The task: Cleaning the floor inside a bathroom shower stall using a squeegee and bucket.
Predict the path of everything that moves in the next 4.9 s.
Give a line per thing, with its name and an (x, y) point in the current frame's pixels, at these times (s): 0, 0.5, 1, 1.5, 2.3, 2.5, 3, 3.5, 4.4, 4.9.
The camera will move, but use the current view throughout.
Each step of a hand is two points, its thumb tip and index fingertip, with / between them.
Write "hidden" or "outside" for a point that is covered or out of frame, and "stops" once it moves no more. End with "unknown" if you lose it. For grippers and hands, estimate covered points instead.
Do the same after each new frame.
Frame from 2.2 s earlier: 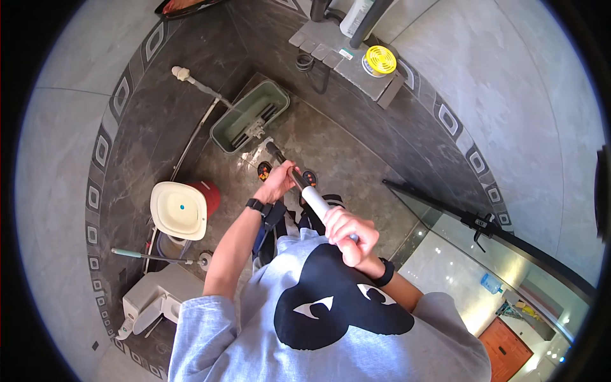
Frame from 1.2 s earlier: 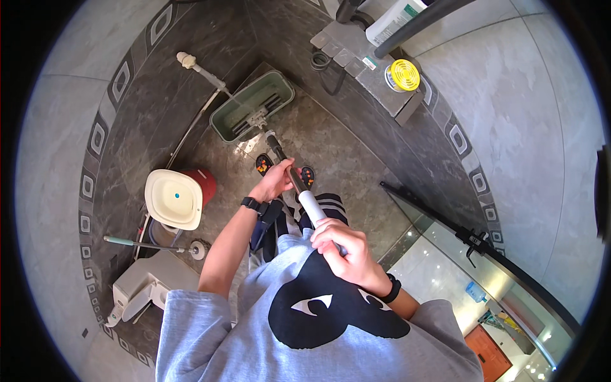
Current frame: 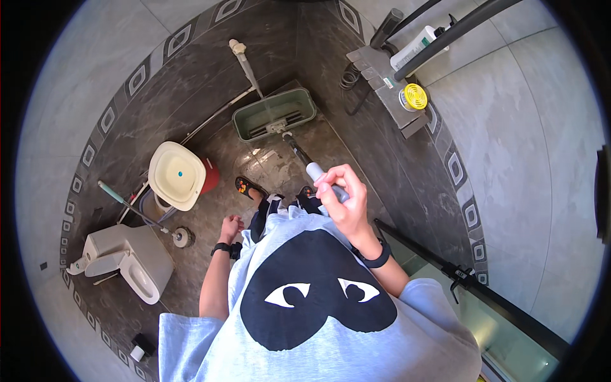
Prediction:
sponge mop with long metal handle: (301, 154) (292, 155) (287, 143) (281, 125) (283, 130) (281, 129) (281, 128) (280, 132) (289, 181) (295, 176)
left hand: (238, 219)/(241, 218) (226, 218)/(231, 218) (223, 111)/(225, 107) (238, 57)/(238, 44) (250, 52)/(243, 44) (250, 54)/(245, 45) (248, 55)/(248, 48) (239, 54)/(247, 52) (262, 145)/(260, 140) (274, 136)/(272, 135)
right hand: (322, 184)/(327, 181) (308, 198)/(313, 202) (324, 208)/(329, 202) (344, 188)/(340, 186) (351, 204)/(347, 198) (350, 205)/(345, 197) (348, 205)/(343, 196) (344, 216)/(339, 208) (325, 279)/(325, 285) (348, 297)/(353, 306)

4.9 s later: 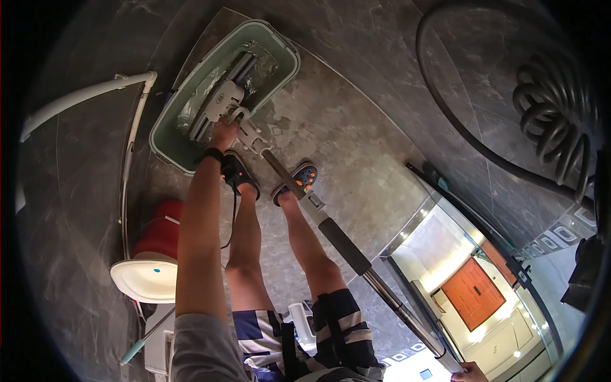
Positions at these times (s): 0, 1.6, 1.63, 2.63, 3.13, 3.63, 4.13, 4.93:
sponge mop with long metal handle: (339, 241) (327, 255) (328, 255) (320, 266) (331, 278) (331, 275) (329, 269) (331, 254)
left hand: (233, 122)/(227, 119) (235, 114)/(214, 111) (240, 116)/(218, 112) (228, 148)/(210, 138) (241, 164)/(227, 159) (237, 160)/(224, 143) (238, 157)/(218, 126) (257, 137)/(230, 129)
right hand: (454, 375)/(453, 367) outside outside outside/(414, 371) (404, 372)/(411, 363) (400, 362)/(408, 358) (397, 361)/(406, 358) (403, 358)/(411, 353)

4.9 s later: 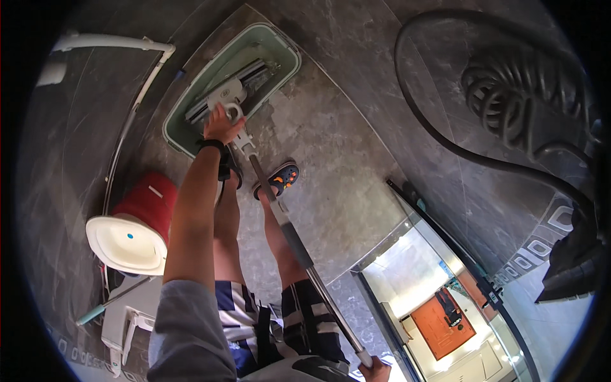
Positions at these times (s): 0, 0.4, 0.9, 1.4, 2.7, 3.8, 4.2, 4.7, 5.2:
left hand: (245, 125)/(222, 114) (236, 121)/(219, 114) (244, 120)/(227, 109) (234, 100)/(217, 101) (232, 113)/(206, 104) (230, 121)/(208, 100) (233, 109)/(209, 94) (236, 108)/(218, 100) (230, 108)/(224, 108)
right hand: (360, 365)/(369, 361) (368, 363)/(373, 360) (374, 373)/(381, 361) outside outside/(400, 374) (385, 381)/(398, 366) outside/(401, 368) outside/(407, 376) outside

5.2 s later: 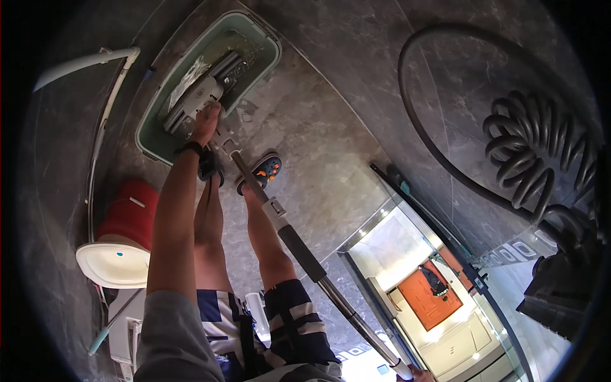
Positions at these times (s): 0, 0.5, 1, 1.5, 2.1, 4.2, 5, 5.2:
sponge mop with long metal handle: (300, 251) (287, 266) (286, 260) (288, 260) (275, 257) (288, 256) (296, 259) (292, 263)
left hand: (218, 107)/(211, 106) (220, 103)/(209, 106) (218, 98)/(201, 101) (220, 108)/(194, 103) (225, 138)/(198, 127) (228, 122)/(206, 97) (229, 127)/(230, 119) (229, 128)/(223, 119)
right hand: (399, 378)/(406, 370) outside outside outside/(379, 378) (363, 377)/(367, 372) outside/(373, 376) (374, 375)/(376, 366) (373, 376)/(375, 367)

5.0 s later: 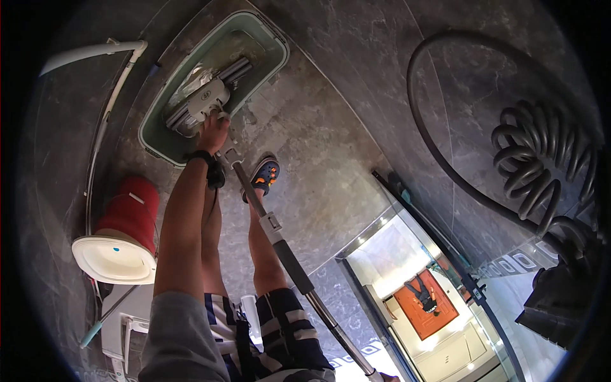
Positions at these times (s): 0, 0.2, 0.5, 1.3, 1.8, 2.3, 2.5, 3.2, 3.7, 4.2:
sponge mop with long metal handle: (291, 265) (287, 268) (289, 272) (285, 267) (283, 266) (279, 268) (275, 270) (272, 266) (277, 260) (278, 261)
left hand: (227, 127)/(227, 119) (226, 127)/(220, 119) (231, 120)/(216, 114) (225, 110)/(207, 109) (214, 108)/(190, 103) (217, 116)/(186, 104) (218, 121)/(187, 107) (224, 142)/(195, 120) (227, 130)/(195, 105) (231, 125)/(193, 97)
right hand: (368, 381)/(371, 373) outside/(370, 374) outside/(370, 375) outside/(376, 375) outside/(376, 376) outside outside outside outside outside

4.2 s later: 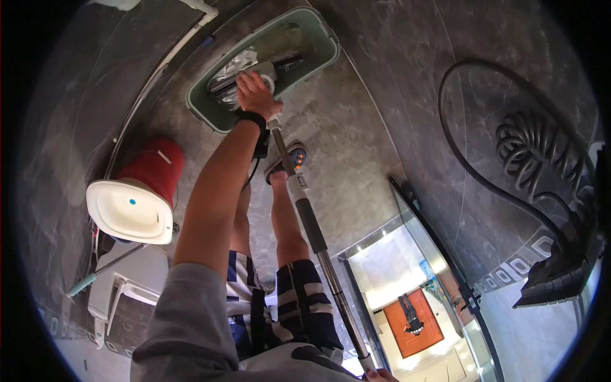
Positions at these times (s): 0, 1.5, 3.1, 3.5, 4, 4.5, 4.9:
sponge mop with long metal handle: (310, 224) (313, 234) (311, 223) (308, 229) (303, 231) (325, 238) (358, 243)
left hand: (280, 103)/(251, 71) (273, 85)/(257, 88) (267, 96)/(245, 74) (266, 97)/(251, 81) (256, 112)/(246, 104) (302, 152)/(308, 165) (322, 178)/(320, 157)
right hand: (370, 372)/(365, 381) (369, 379)/outside (366, 368)/(369, 381) (360, 372)/(359, 381) (368, 368)/(370, 372) outside/(399, 370) outside

